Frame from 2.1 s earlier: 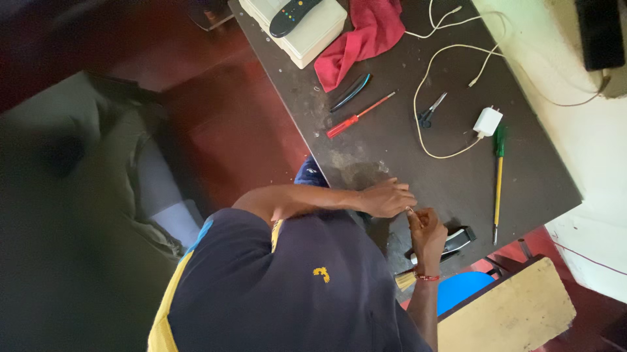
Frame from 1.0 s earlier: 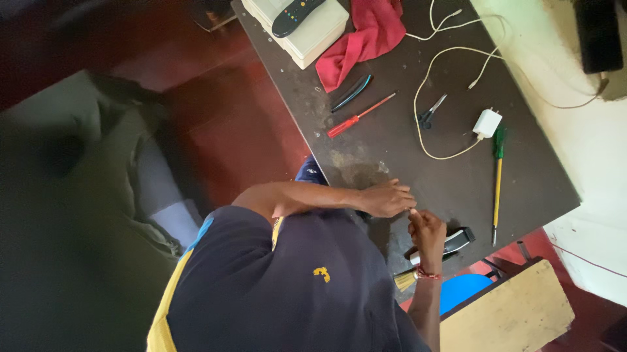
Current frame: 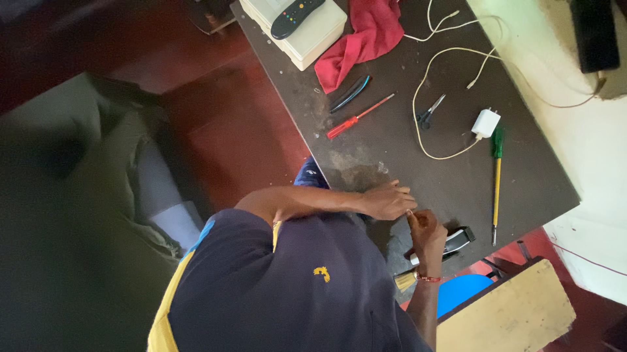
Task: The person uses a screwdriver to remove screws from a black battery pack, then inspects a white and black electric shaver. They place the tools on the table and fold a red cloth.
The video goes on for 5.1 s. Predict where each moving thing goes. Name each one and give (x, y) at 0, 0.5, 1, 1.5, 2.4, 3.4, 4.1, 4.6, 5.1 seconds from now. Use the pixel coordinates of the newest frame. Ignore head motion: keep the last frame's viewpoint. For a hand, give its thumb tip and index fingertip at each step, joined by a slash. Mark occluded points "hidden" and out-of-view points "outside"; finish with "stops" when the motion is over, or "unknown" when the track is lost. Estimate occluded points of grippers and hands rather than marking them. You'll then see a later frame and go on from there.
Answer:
small yellow-handled screwdriver: (414, 218) (416, 220) (415, 219) (413, 219) (415, 220) (416, 220) (417, 220) (428, 227) (437, 222)
right hand: (407, 214)/(414, 217) (406, 217)/(415, 215) (410, 218)/(415, 219) (406, 217)/(414, 217) (410, 219)/(419, 219) (410, 220)/(418, 219) (414, 219)/(412, 226) (430, 228)/(428, 234) (442, 223)/(433, 233)

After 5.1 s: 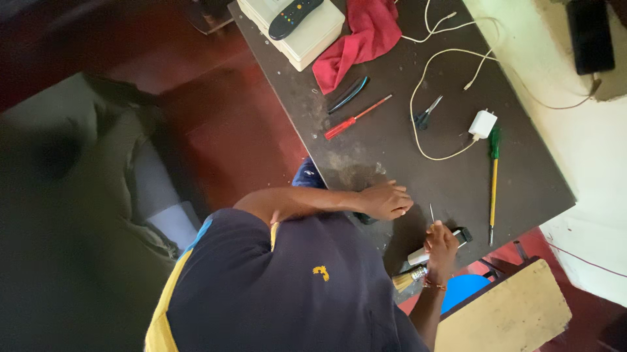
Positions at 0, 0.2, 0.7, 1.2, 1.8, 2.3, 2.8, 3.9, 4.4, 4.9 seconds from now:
black battery pack with red latch: (377, 209) (377, 210) (379, 206) (379, 206) (380, 205) (380, 204) (379, 204) (383, 199) (391, 189) (387, 189)
small yellow-handled screwdriver: (434, 223) (428, 219) (422, 208) (416, 204) stops
left hand: (403, 214)/(398, 211) (403, 213)/(401, 210) (400, 208)/(398, 190) (400, 208)/(395, 191) (403, 207)/(398, 189) (403, 204)/(397, 188) (402, 203)/(397, 188) (402, 199)/(402, 176) (397, 197)/(409, 169) (392, 200)/(402, 176)
right hand: (439, 224)/(429, 233) (430, 219)/(422, 231) (425, 208)/(411, 217) (418, 203)/(406, 213) stops

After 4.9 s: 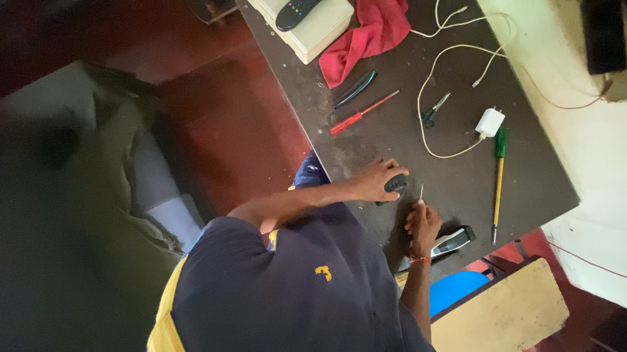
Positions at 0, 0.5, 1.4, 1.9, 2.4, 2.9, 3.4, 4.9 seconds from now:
black battery pack with red latch: (390, 187) (385, 179) (388, 198) stops
small yellow-handled screwdriver: (421, 201) (423, 215) (415, 214) (415, 215) (413, 215) (416, 215) (416, 217) (415, 203)
left hand: (395, 198)/(406, 174) (394, 189)/(397, 170) (399, 204)/(414, 190) (399, 209)/(412, 189) (400, 209)/(412, 189) (400, 210)/(412, 189) (407, 206)/(412, 204) (413, 184)/(405, 177)
right hand: (421, 203)/(413, 210) (420, 220)/(422, 220) (413, 214)/(415, 216) (415, 219)/(416, 217) (409, 218)/(416, 216) (416, 215)/(415, 216) (416, 215)/(414, 216) (385, 204)/(421, 187)

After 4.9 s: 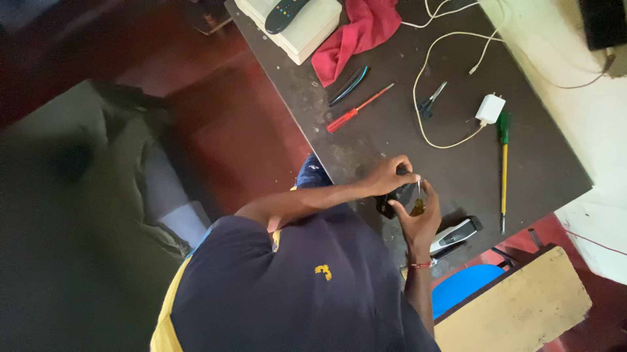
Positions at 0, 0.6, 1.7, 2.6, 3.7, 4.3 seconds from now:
black battery pack with red latch: (395, 198) (416, 190) (410, 179) (404, 182) (395, 187) (398, 191)
small yellow-handled screwdriver: (419, 198) (446, 210) (447, 211) (430, 214) (427, 210) (434, 216)
left hand: (417, 178)/(408, 172) (405, 211)/(430, 169) (407, 187)/(430, 157) (413, 199)/(438, 176) (414, 197)/(431, 189) (419, 194)/(432, 189)
right hand: (388, 201)/(425, 181) (411, 214)/(438, 183) (443, 208)/(451, 195) (428, 215)/(434, 208) (430, 210)/(425, 211) (428, 216)/(437, 215)

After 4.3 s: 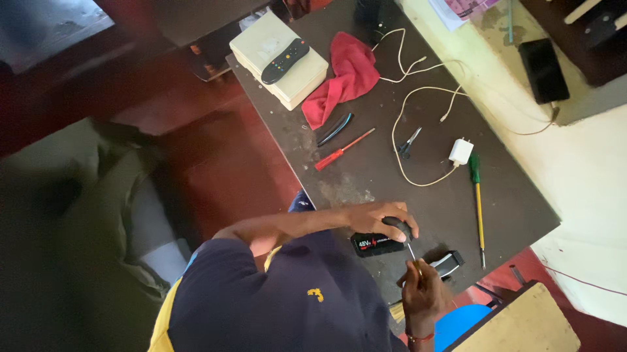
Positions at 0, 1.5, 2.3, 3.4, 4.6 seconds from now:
right hand: (410, 263)/(418, 262) (410, 258)/(410, 254) (414, 258)/(412, 255) (408, 255)/(409, 251) (409, 257)/(400, 253)

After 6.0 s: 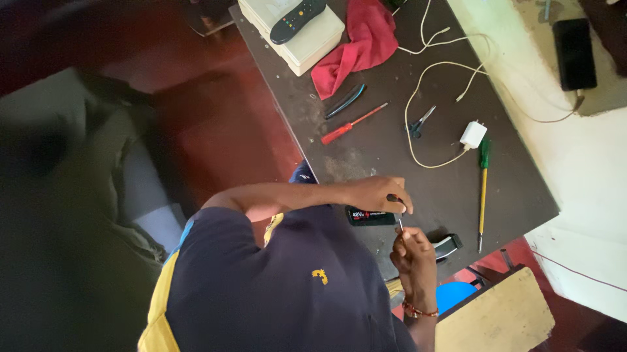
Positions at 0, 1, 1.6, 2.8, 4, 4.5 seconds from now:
black battery pack with red latch: (375, 211) (372, 213) (376, 223) (375, 183) (377, 196) (379, 195)
small yellow-handled screwdriver: (404, 235) (418, 218) hidden (396, 208) (394, 207) (395, 213)
left hand: (401, 212)/(409, 213) (391, 187)/(393, 196) (393, 199)/(389, 214) (379, 197)/(389, 167) (383, 202)/(398, 184) (387, 204)/(396, 194)
right hand: (408, 232)/(401, 232) (407, 219)/(412, 215) (401, 217)/(389, 212) (393, 214)/(399, 202) (395, 210)/(392, 204) (391, 212)/(396, 211)

